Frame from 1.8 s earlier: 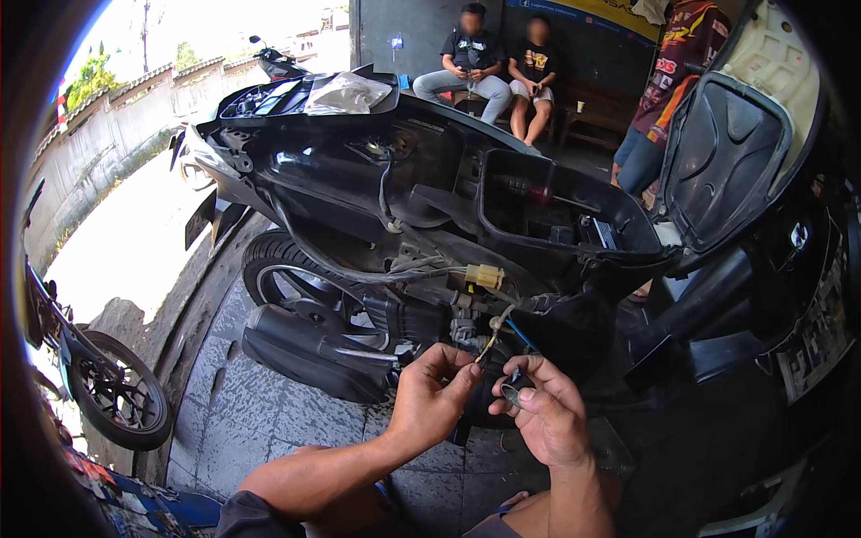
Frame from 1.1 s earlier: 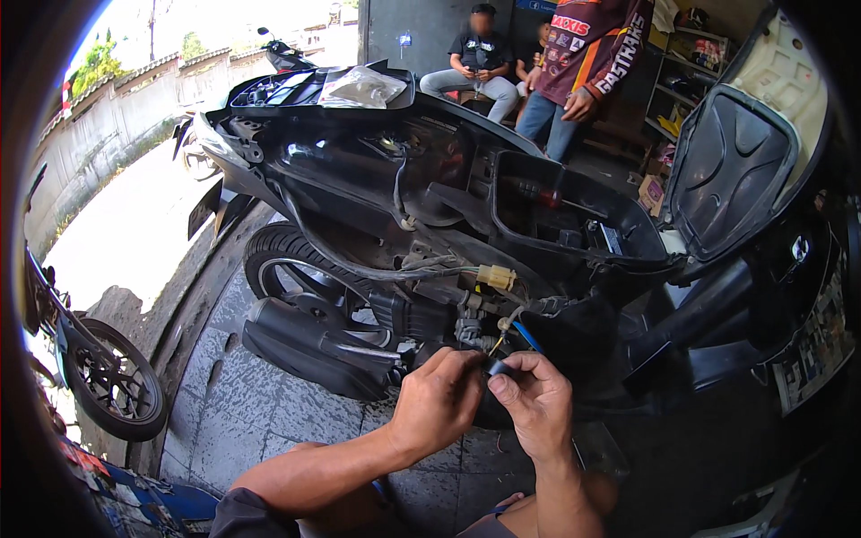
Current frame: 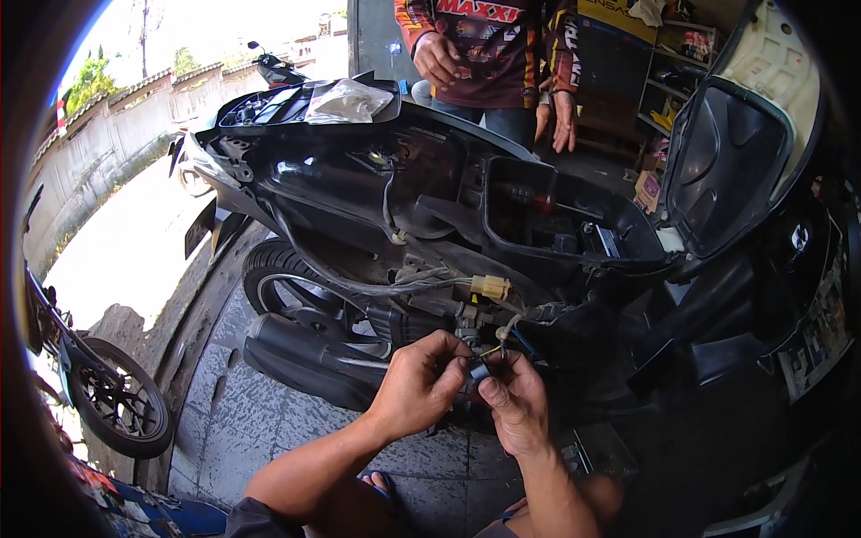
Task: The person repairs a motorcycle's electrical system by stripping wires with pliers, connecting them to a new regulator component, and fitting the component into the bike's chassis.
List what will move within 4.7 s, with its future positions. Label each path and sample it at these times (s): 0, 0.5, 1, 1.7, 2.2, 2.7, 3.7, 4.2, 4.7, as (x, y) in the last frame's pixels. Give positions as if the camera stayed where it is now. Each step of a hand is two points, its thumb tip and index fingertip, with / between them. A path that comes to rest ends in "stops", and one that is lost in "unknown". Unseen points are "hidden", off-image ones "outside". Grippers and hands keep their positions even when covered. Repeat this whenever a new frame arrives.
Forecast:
roll of black electrical tape: (479, 373) hidden hidden hidden hidden hidden hidden hidden (458, 385)
left hand: (461, 362)/(463, 361) (469, 361)/(462, 366) (471, 366)/(469, 374) (457, 355)/(456, 360) (439, 349)/(449, 368) (442, 336)/(448, 357) (481, 388)/(465, 360) (468, 350)/(466, 346) (470, 404)/(467, 373)
right hand: (487, 384)/(489, 357) (479, 372)/(481, 366) (487, 361)/(485, 341) (480, 355)/(471, 342) (452, 345)/(457, 315) (449, 337)/(444, 326) (484, 354)/(480, 350) stops

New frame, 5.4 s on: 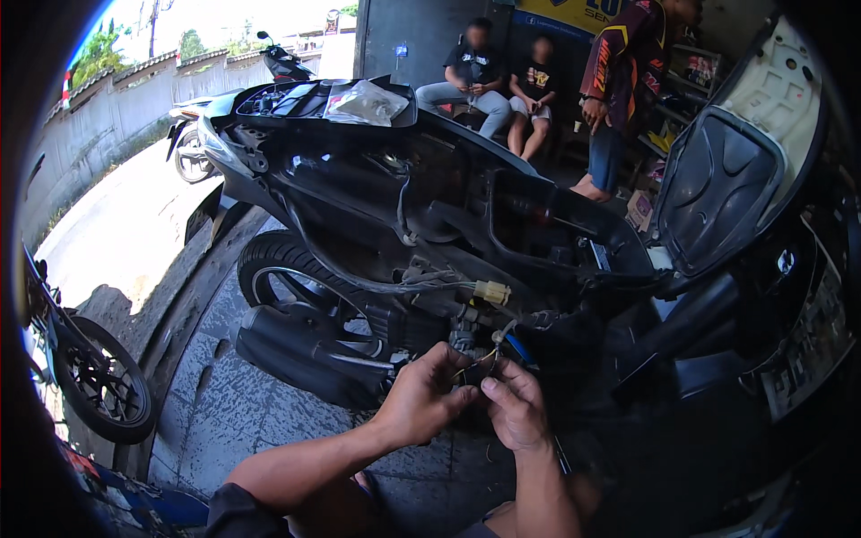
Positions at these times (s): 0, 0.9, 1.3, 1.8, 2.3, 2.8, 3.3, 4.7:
roll of black electrical tape: hidden (458, 346) (460, 344) (464, 349) (469, 354) (473, 359) (478, 351) (481, 360)
left hand: (476, 387)/(468, 366) (462, 364)/(453, 379) (462, 364)/(455, 369) (468, 375)/(471, 344) (468, 362)/(470, 356) (473, 357)/(467, 366) (473, 363)/(477, 356) (476, 361)/(476, 364)
right hand: (486, 376)/(478, 364) (466, 364)/(464, 356) (468, 355)/(471, 348) (518, 354)/(493, 344) (482, 371)/(486, 364) (483, 363)/(483, 350) (486, 369)/(488, 346) (488, 361)/(493, 342)

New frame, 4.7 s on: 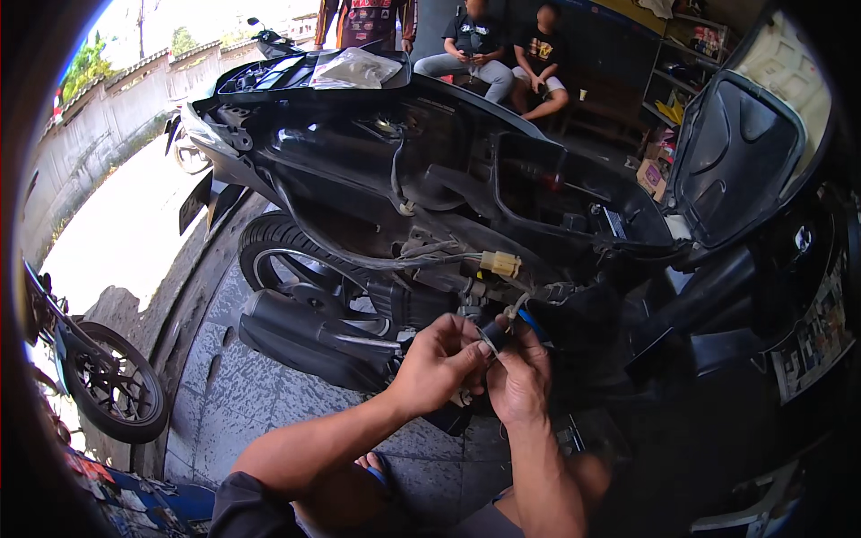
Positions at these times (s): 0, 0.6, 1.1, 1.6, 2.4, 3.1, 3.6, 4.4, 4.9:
roll of black electrical tape: (491, 339) (495, 356) (483, 365) (480, 375) (474, 369) (467, 362) (471, 339) (506, 390) (520, 390)
left hand: (485, 341)/(486, 344) (474, 347)/(483, 338) (484, 324)/(480, 345) (472, 388)/(485, 346) (471, 353)/(461, 333) (484, 372)/(470, 329) (484, 339)/(479, 344) (514, 352)/(510, 368) (509, 360)/(498, 364)
right hand: (498, 340)/(502, 319) (502, 351)/(497, 328) (493, 345)/(496, 319) (499, 337)/(496, 330) (497, 356)/(493, 342) (491, 355)/(494, 338) (500, 348)/(500, 333) (524, 351)/(511, 327) (514, 375)/(519, 361)

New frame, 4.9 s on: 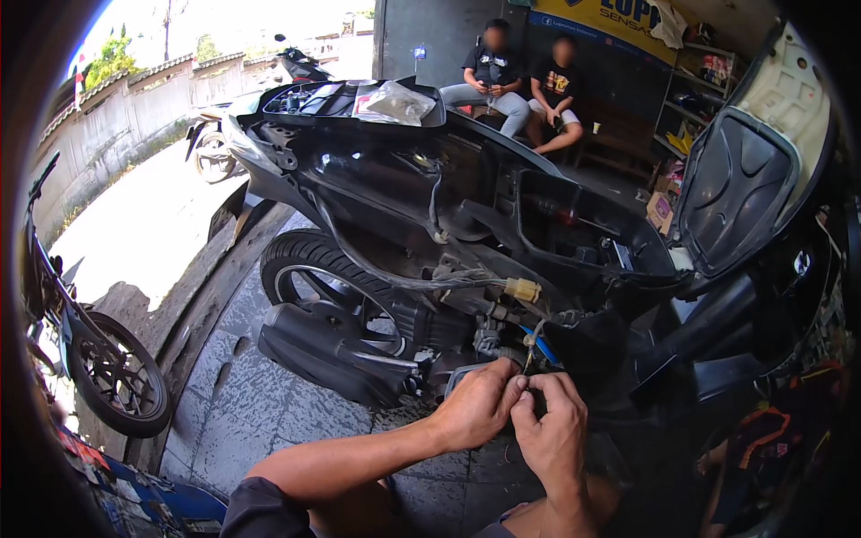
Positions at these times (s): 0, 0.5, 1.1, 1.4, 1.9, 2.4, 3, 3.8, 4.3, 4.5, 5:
roll of black electrical tape: (535, 402) (572, 449) hidden hidden hidden hidden hidden (615, 404) stops
black finned regulator with coloured wires: (475, 436) (479, 434) (476, 435) (465, 431) (470, 435) (479, 439) (458, 454) (466, 449) hidden hidden hidden
left hand: (524, 379)/(512, 383) (513, 381)/(496, 388) (488, 386)/(486, 385) (464, 379)/(468, 395) (477, 429)/(481, 409) (481, 414)/(472, 425) (468, 394)/(466, 415) (449, 377)/(462, 395) (436, 376)/(448, 389) (424, 368)/(447, 379) (428, 370)/(437, 365)
right hand: (527, 392)/(533, 380) (583, 437)/(568, 437) (624, 400)/(624, 390) (621, 402)/(625, 391) (618, 400)/(621, 390) (610, 402)/(618, 394) (598, 390)/(611, 379) (489, 471)/(487, 461) (474, 467)/(477, 455) (473, 465)/(482, 455) (456, 443)/(480, 405)

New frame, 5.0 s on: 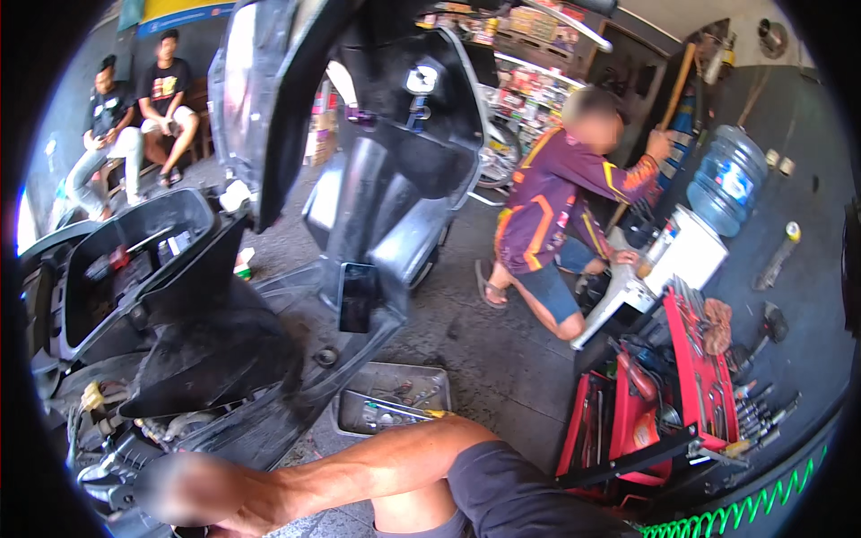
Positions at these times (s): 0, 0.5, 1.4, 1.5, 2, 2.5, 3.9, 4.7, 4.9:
black finned regulator with coloured wires: hidden (165, 466) (157, 427) (160, 427) (159, 427) (150, 432) (141, 437) (143, 445) (147, 445)
left hand: (171, 487)/(176, 473) (177, 491)/(170, 471) (158, 446)/(157, 435) (158, 443)/(156, 433) (157, 446)/(152, 435) (144, 448)/(143, 436) (153, 462)/(127, 444) (153, 466)/(142, 444) (156, 466)/(139, 446)
right hand: outside/(175, 510) (183, 484)/(165, 432) (220, 471)/(188, 446) (222, 471)/(191, 444) (213, 470)/(185, 437) (214, 478)/(184, 438) (238, 479)/(216, 453) (248, 475)/(237, 459) (246, 477)/(236, 463)

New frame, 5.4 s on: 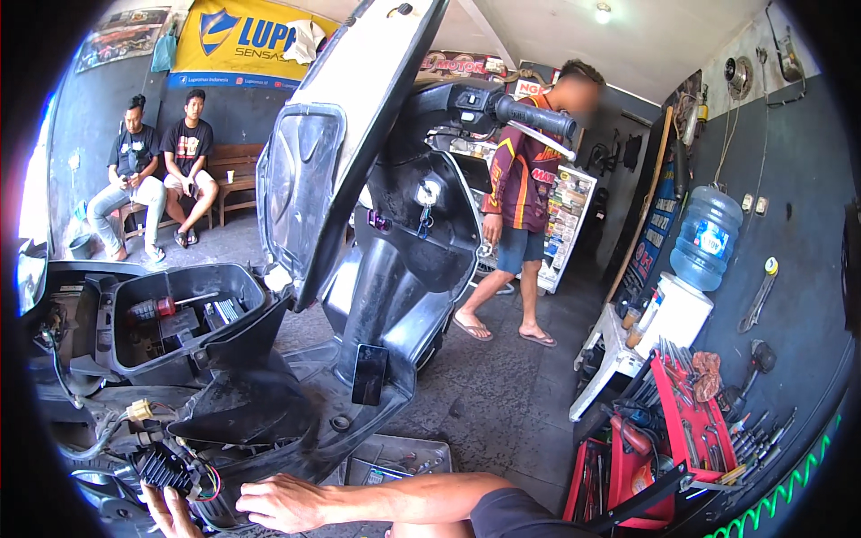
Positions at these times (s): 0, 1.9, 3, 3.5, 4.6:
black finned regulator with coloured wires: (164, 469) (218, 472) (169, 469) (198, 462) (183, 446)
left hand: (169, 487)/(152, 474) (231, 502)/(198, 469) (181, 486)/(174, 468) (207, 484)/(196, 465) (189, 460)/(187, 446)
right hand: (257, 518)/(255, 508) (237, 487)/(226, 459) (228, 471)/(223, 463) (303, 375)/(329, 294) (256, 487)/(239, 468)

